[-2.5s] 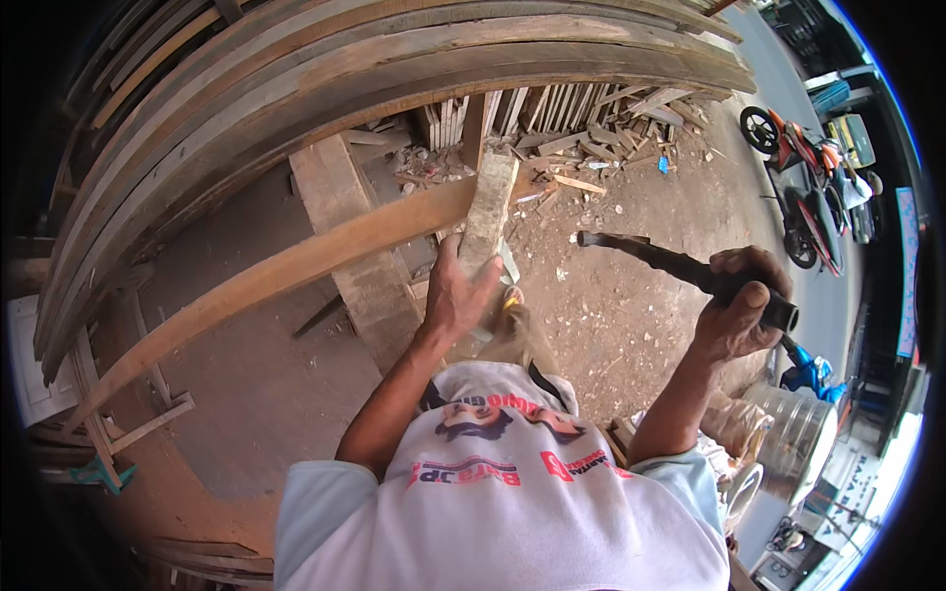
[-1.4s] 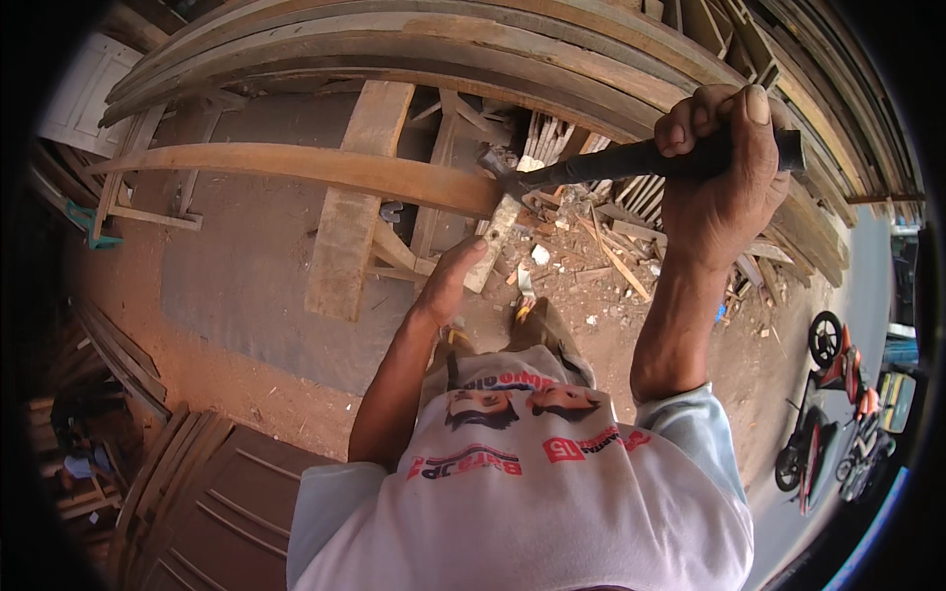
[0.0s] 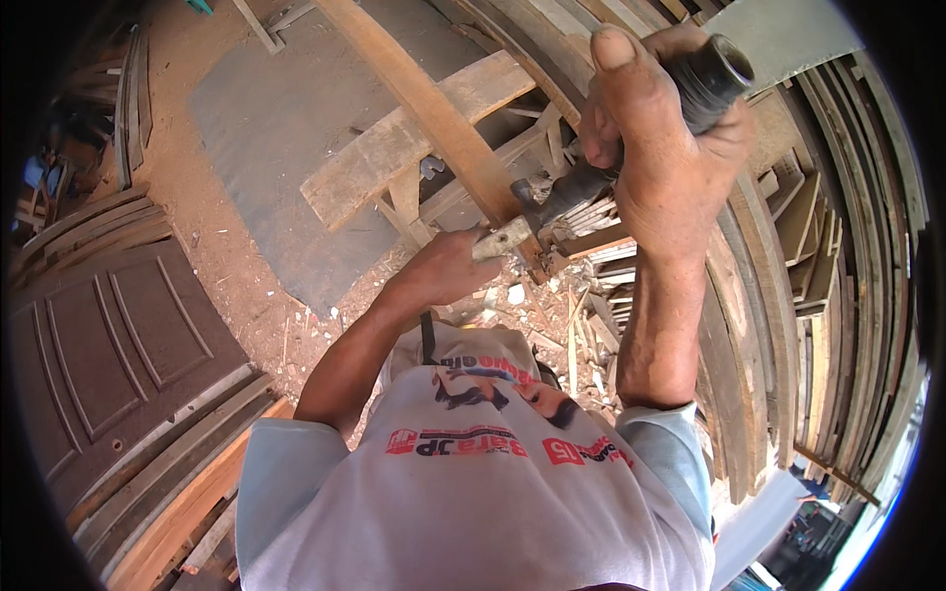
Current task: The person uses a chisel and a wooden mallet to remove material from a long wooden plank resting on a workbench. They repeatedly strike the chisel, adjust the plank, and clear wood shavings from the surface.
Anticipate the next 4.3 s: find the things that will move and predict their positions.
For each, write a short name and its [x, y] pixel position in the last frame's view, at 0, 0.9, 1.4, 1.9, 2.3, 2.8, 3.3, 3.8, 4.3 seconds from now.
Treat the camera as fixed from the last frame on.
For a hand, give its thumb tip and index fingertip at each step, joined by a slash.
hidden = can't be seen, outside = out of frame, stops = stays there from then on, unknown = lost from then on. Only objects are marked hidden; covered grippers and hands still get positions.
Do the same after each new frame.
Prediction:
claw hammer with black handle: [599, 174] [567, 140] [583, 165] [550, 115] [456, 71] [390, 27] [585, 77] [617, 262] [586, 186]
short pale wooden block: [510, 235] [504, 217] [520, 207] [509, 207] [516, 212] [529, 236] [337, 62] [409, 147] [409, 173]
left hand: [504, 265]/[490, 243] [495, 247]/[478, 241] [502, 239]/[477, 215] [503, 240]/[480, 221] [507, 253]/[486, 212] [497, 255]/[516, 237] [299, 68]/[343, 80] [384, 150]/[413, 168] [398, 192]/[419, 208]
right hand: [606, 38]/[620, 83] [606, 11]/[603, 44] [644, 37]/[640, 81] outside/[549, 8] outside outside [772, 50]/[694, 21] [734, 339]/[711, 310] [592, 58]/[597, 104]

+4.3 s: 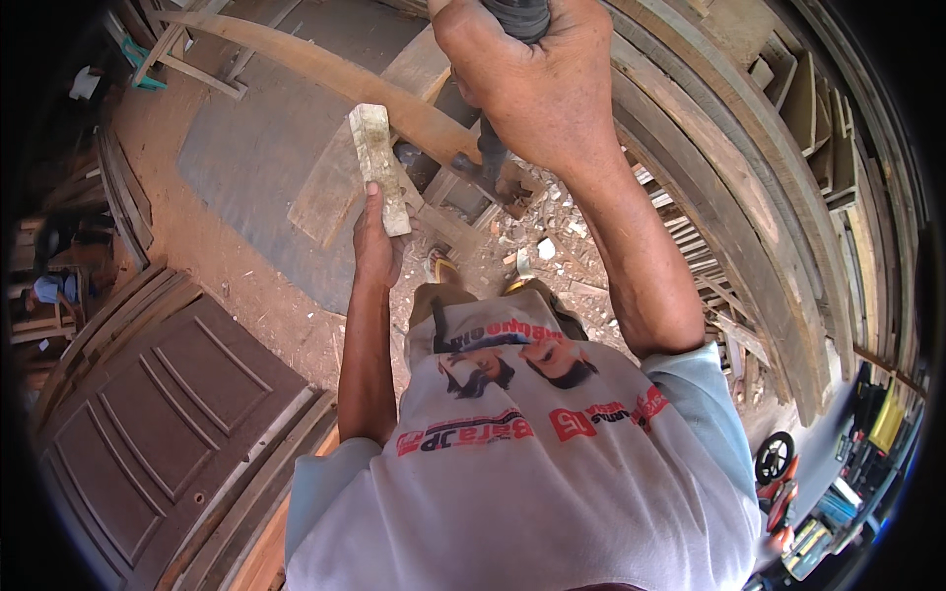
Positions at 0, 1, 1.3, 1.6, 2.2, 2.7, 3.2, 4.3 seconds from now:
claw hammer with black handle: [497, 126] [467, 111] [439, 116] [433, 108] [336, 72] [330, 63] [344, 78] [407, 48]
short pale wooden block: [380, 168] [456, 60] [454, 59] [461, 54] [436, 38] [383, 162] [381, 156] [329, 141]
left hand: [373, 190]/[402, 198] [447, 92]/[420, 66] [445, 94]/[420, 69] [445, 89]/[427, 65] [440, 72]/[408, 61] [414, 169]/[446, 146] [416, 171]/[446, 147] [334, 165]/[376, 141]
right hand: outside/[475, 35] [486, 13]/[519, 54] [410, 53]/[456, 76] [417, 24]/[459, 56] outside unknown

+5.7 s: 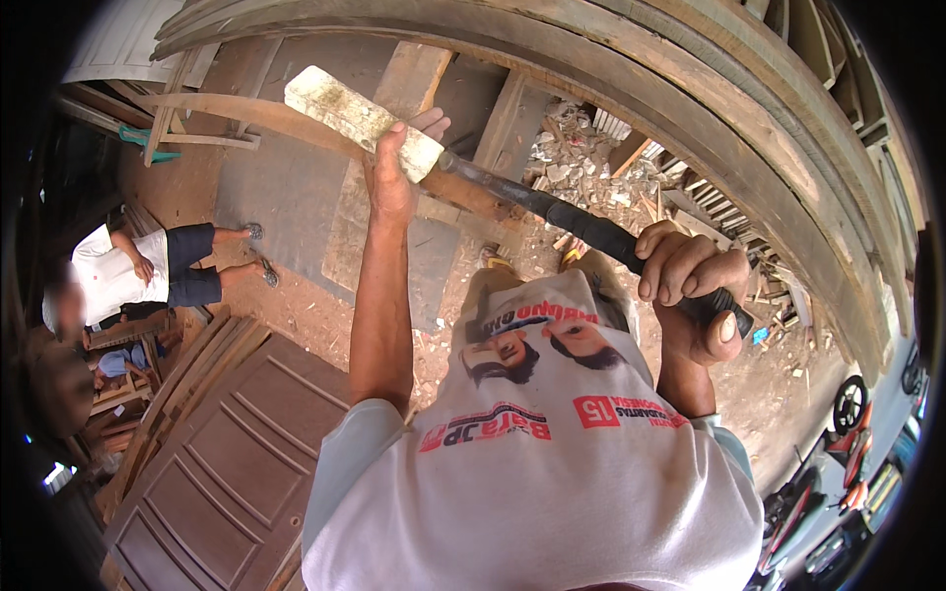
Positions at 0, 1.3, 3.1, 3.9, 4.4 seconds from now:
claw hammer with black handle: [588, 228] [454, 206] [470, 196] [404, 155] [381, 133]
short pale wooden block: [362, 123] [276, 138] [310, 128] [341, 122] [298, 126]
left hand: [397, 123]/[425, 109] [370, 108]/[352, 104] [357, 101]/[351, 104] [370, 98]/[362, 104] [364, 105]/[355, 105]
right hand: [726, 332]/[700, 293] [546, 179]/[573, 171] [579, 143]/[585, 135] [364, 27]/[411, 55] [336, 20]/[388, 44]

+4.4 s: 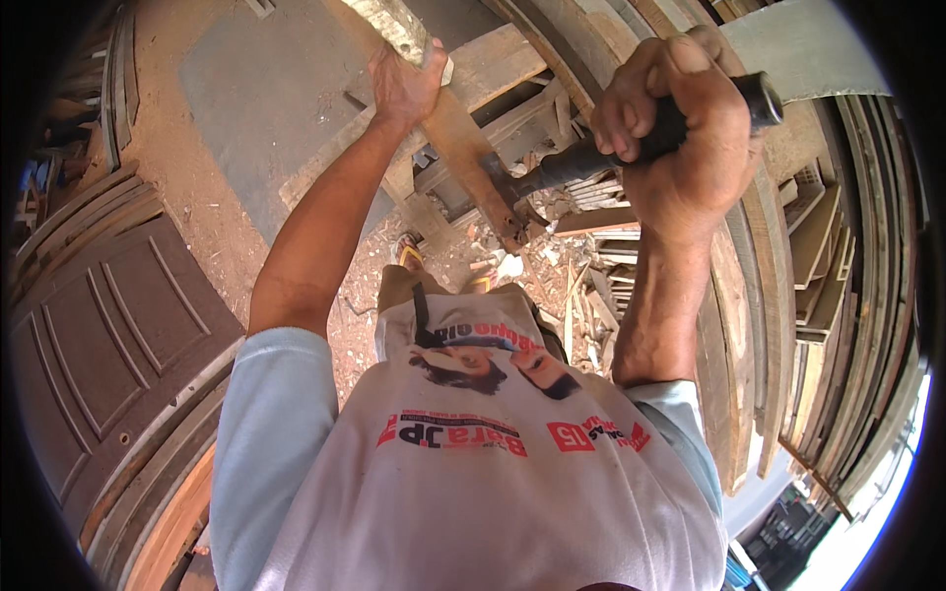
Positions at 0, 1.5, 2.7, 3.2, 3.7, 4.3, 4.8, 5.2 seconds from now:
claw hammer with black handle: [588, 157] [571, 94] [626, 239] [567, 242] [523, 198] [521, 220] [541, 193] [612, 230]
short pale wooden block: [399, 27] [352, 158] [365, 176] stops
left hand: [444, 52]/[429, 44] [375, 192]/[348, 144] [450, 149]/[457, 73] [464, 188]/[491, 118] [468, 190]/[492, 122] [474, 193]/[496, 126] [463, 193]/[487, 118] [469, 190]/[493, 119]
right hand: [694, 61]/[669, 103] outside [675, 142]/[751, 193] [613, 78]/[647, 138] outside/[620, 19] outside/[565, 10] outside/[542, 2] [715, 181]/[696, 196]

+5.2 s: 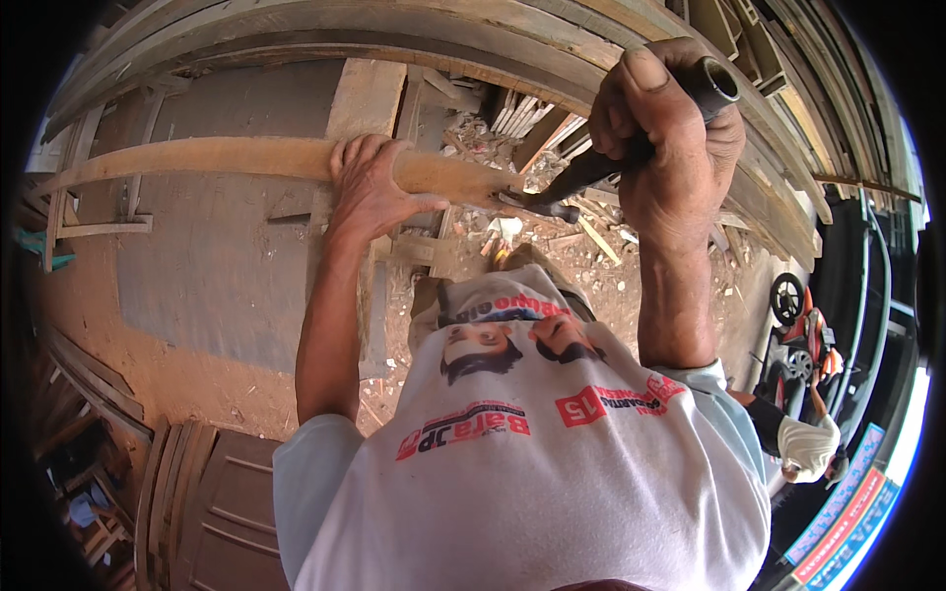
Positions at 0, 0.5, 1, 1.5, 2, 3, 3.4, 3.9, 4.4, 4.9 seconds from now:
claw hammer with black handle: [594, 165] [647, 202] [632, 223] [602, 225] [599, 221] [598, 351] [571, 372] [590, 398] [611, 413] [637, 441]
left hand: [440, 209]/[405, 143] [440, 207]/[402, 143] [436, 208]/[399, 143] [428, 208]/[391, 144] [471, 215]/[461, 152] [537, 318]/[544, 291] [457, 213]/[474, 161] [463, 192]/[459, 148] [593, 252]/[589, 221] [604, 324]/[601, 313]
right hand: [634, 70]/[627, 88] [779, 194]/[749, 176] [755, 244]/[730, 232] [706, 239]/[687, 230] [690, 229]/[672, 219] [674, 389]/[661, 373] [638, 383]/[622, 375] [595, 382]/[582, 385] [622, 401]/[606, 400] [651, 431]/[637, 428]

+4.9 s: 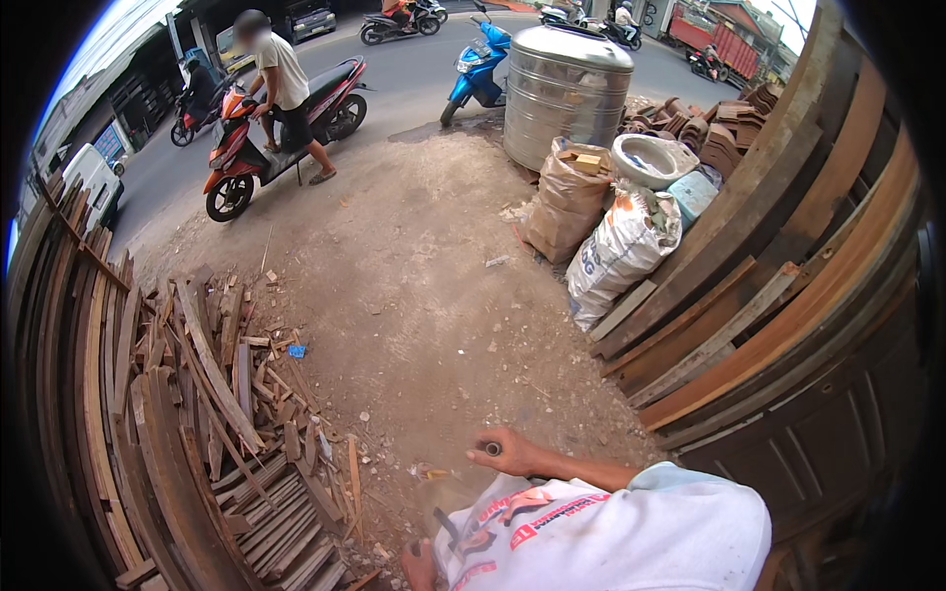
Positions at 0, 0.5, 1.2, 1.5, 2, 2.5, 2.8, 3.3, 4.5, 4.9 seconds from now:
claw hammer with black handle: [492, 449] [453, 350] [443, 201] [445, 201] [446, 246] [438, 206] [435, 186] hidden hidden hidden
left hand: [427, 538]/[420, 534] [388, 452]/[393, 455] [357, 321]/[363, 327] [359, 279]/[353, 286] [384, 151]/[382, 158] [424, 51]/[446, 45] [396, 150]/[394, 154] [444, 74]/[456, 75] [377, 166]/[371, 168] [436, 151]/[441, 154]
right hand: [470, 456]/[480, 454] [432, 347]/[442, 352] [427, 198]/[434, 207] [431, 197]/[438, 207] [432, 241]/[441, 255] [437, 202]/[440, 214] [438, 178]/[441, 187] [427, 160]/[430, 168] [415, 188]/[413, 191] [394, 204]/[395, 208]

